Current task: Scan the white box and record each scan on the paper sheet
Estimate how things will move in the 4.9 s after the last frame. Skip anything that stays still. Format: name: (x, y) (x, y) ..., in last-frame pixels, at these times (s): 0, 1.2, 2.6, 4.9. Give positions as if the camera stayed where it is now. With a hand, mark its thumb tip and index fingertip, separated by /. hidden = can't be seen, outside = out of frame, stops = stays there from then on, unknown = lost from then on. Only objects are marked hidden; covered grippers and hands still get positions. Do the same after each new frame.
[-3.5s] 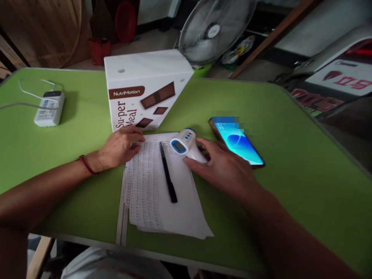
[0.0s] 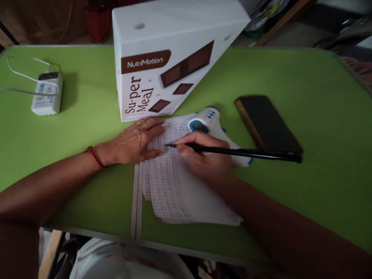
left hand: (163, 155)/(167, 133) (169, 202)/(160, 165) (156, 252)/(194, 194) unknown

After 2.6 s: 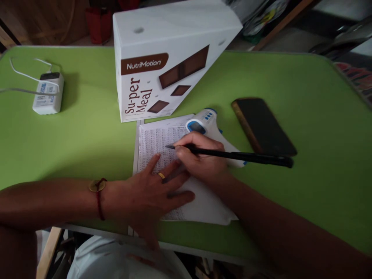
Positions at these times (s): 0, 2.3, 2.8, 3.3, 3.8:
black pen: (230, 155) (231, 153) (242, 155) (242, 153) (240, 159)

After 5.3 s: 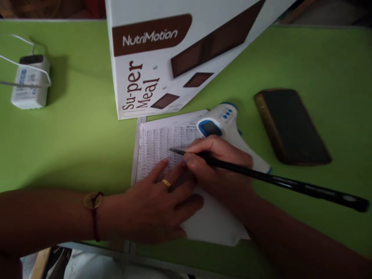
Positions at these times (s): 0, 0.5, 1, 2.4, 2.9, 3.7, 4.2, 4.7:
black pen: (264, 177) (271, 172) (268, 175) (266, 174) (265, 176) (270, 181) (272, 172) (272, 176)

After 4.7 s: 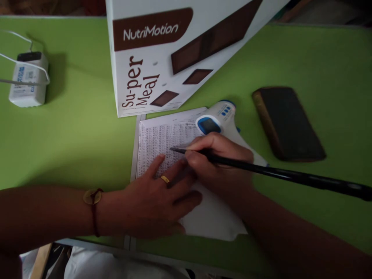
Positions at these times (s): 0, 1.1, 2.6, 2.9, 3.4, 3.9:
right hand: (183, 150)/(187, 156) (179, 154)/(185, 161) (182, 154)/(188, 160) (181, 156)/(186, 163) stops

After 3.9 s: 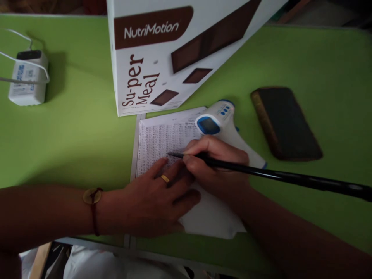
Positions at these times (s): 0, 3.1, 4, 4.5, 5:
white and blue handheld scanner (infrared thermometer): (225, 128) (266, 142) (268, 142) (280, 142) (285, 143)
black pen: (267, 174) (225, 233) stops
white NutriMotion Super Meal box: (177, 43) (205, 91) (205, 91) (204, 88) (205, 88)
left hand: (182, 221)/(194, 194) (175, 137)/(145, 101) (172, 135)/(145, 98) (174, 133)/(148, 101) (173, 133)/(149, 101)
right hand: (180, 154)/(185, 161) (235, 159)/(190, 147) (201, 160)/(196, 158) (217, 155)/(197, 171) (216, 160)/(199, 172)

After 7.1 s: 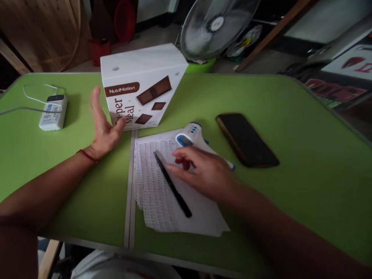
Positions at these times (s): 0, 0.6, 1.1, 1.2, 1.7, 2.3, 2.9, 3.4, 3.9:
black pen: (172, 184) (186, 160) (214, 164) (221, 160) (224, 159) (219, 158) (213, 159) stops
left hand: (134, 122)/(111, 88) (150, 161)/(154, 142) (154, 167)/(157, 142) (154, 167)/(158, 142) (152, 168)/(158, 145) (150, 168)/(156, 151) stops
right hand: (166, 164)/(172, 159) (176, 153)/(175, 140) (172, 153)/(170, 151) (174, 154)/(171, 153) (175, 153)/(173, 152) (176, 149)/(174, 151) (173, 153)/(172, 153) stops

